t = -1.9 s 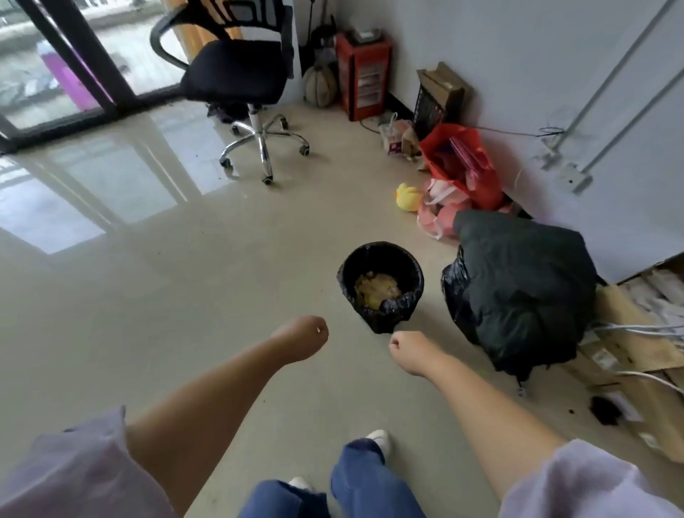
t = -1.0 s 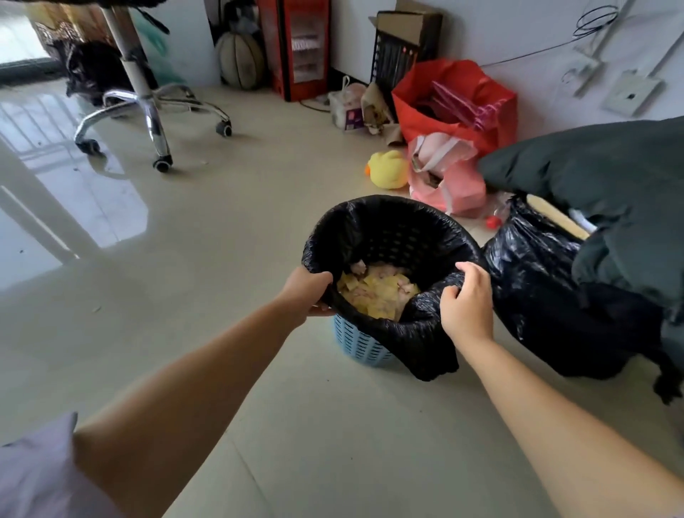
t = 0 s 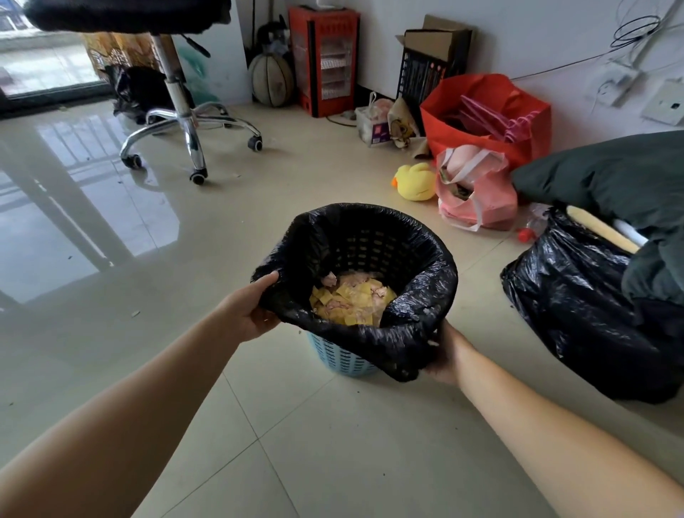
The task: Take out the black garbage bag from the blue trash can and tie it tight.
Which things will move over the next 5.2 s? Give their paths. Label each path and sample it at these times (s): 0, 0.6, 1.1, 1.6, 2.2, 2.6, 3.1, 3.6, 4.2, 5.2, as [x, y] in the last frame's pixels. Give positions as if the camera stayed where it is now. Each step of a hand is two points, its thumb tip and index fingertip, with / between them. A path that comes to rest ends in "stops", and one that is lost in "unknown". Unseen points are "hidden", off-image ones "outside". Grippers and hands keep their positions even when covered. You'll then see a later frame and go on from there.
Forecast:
black garbage bag: [360, 288] [368, 272] [351, 300] [335, 307] [339, 310] [343, 309] [345, 338] [333, 343] [332, 317] [408, 352]
blue plastic trash can: [355, 320] [355, 320] [355, 320] [355, 320] [355, 320] [355, 320] [355, 320] [355, 320] [328, 319] [289, 256]
left hand: [284, 275]/[283, 286] [282, 253]/[290, 249] [350, 271]/[361, 270] [277, 242]/[277, 217] [319, 227]/[311, 250] [304, 244]/[323, 240] [357, 296]/[368, 263] [332, 280]/[348, 271] [259, 308]/[261, 307] [270, 263]/[266, 279]
right hand: [425, 306]/[407, 329] [466, 231]/[469, 238] [337, 312]/[350, 255] [392, 279]/[381, 266] [364, 293]/[350, 293] [383, 286]/[372, 283] [362, 288]/[349, 284] [323, 333]/[329, 268] [352, 255]/[344, 258] [420, 265]/[406, 258]

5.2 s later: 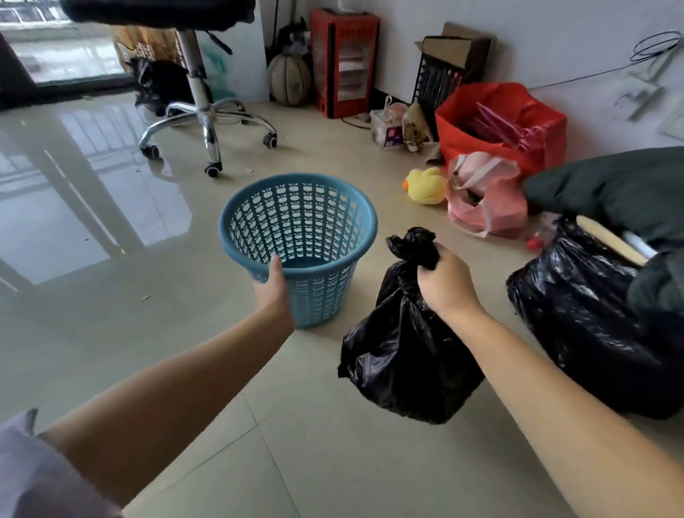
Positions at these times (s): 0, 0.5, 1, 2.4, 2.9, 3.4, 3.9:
black garbage bag: [409, 347] [393, 357] [396, 331] [382, 364] [381, 360] [373, 367] [362, 363]
left hand: [280, 253]/[274, 270] [384, 307]/[382, 283] [342, 187]/[356, 170] [384, 307]/[400, 302] [375, 278]/[377, 294] [281, 350]/[272, 349] [250, 322]/[255, 330]
right hand: [427, 262]/[413, 255] [413, 291]/[410, 286] [446, 221]/[439, 216] [380, 302]/[359, 266] [391, 305]/[380, 289] [474, 333]/[475, 362] [478, 338]/[472, 351]

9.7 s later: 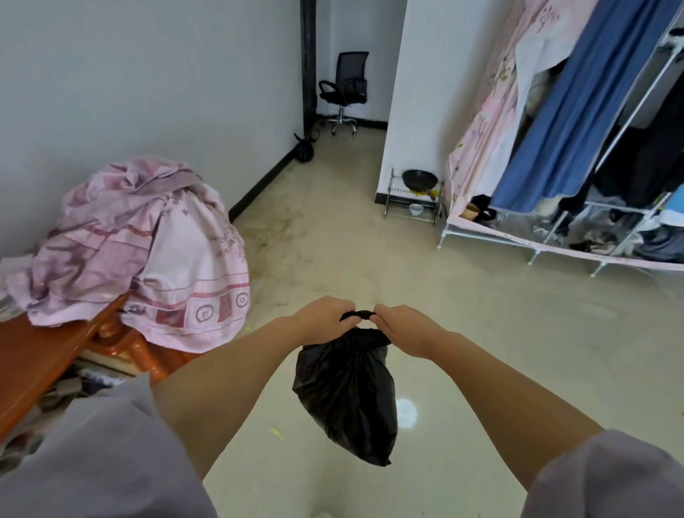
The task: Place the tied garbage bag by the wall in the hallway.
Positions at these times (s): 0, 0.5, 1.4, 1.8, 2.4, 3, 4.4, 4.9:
black garbage bag: [347, 393] [375, 222] [336, 119] [337, 101] [329, 88] [322, 80] [298, 121] [297, 137]
left hand: [357, 315]/[344, 323] [371, 206]/[363, 210] [337, 124]/[332, 129] [333, 106]/[330, 109] [327, 94]/[324, 98] [319, 87]/[317, 91] [279, 114]/[278, 111] [276, 114]/[275, 111]
right hand: [373, 314]/[384, 325] [380, 204]/[387, 211] [342, 123]/[346, 126] [337, 106]/[340, 109] [330, 92]/[333, 97] [322, 84]/[325, 88] [295, 124]/[296, 128] [295, 141]/[298, 142]

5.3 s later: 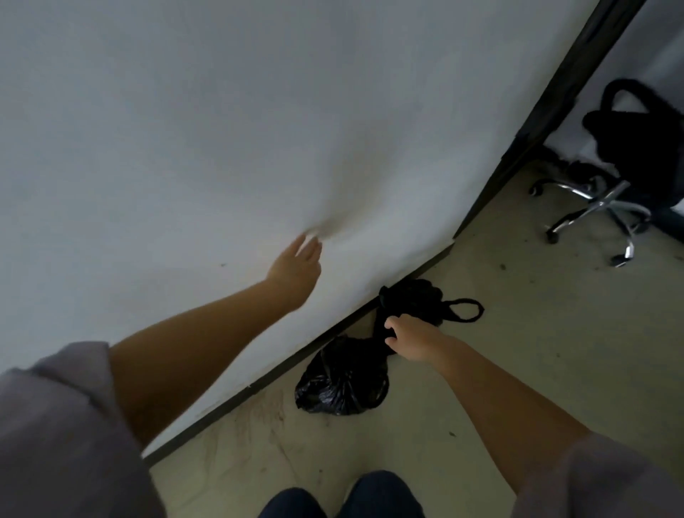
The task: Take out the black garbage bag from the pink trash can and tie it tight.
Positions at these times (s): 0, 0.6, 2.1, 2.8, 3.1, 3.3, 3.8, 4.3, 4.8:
left hand: [308, 275]/[320, 253] [257, 268]/[269, 264] unknown
right hand: [386, 334]/[388, 323] [378, 248]/[386, 261] unknown

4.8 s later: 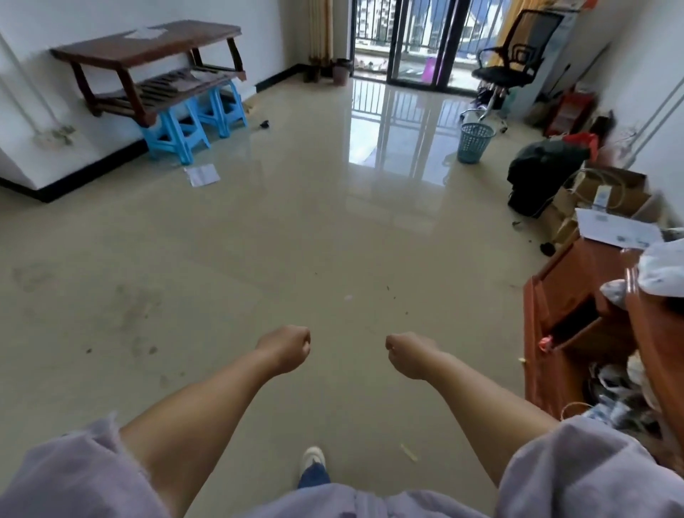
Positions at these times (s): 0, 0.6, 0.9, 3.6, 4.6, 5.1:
left hand: [305, 340]/[308, 341] [342, 192]/[342, 198] [347, 153]/[347, 160] [335, 27]/[335, 31] stops
right hand: [395, 348]/[391, 346] [396, 198]/[393, 203] [396, 159]/[395, 165] [353, 29]/[354, 33] stops

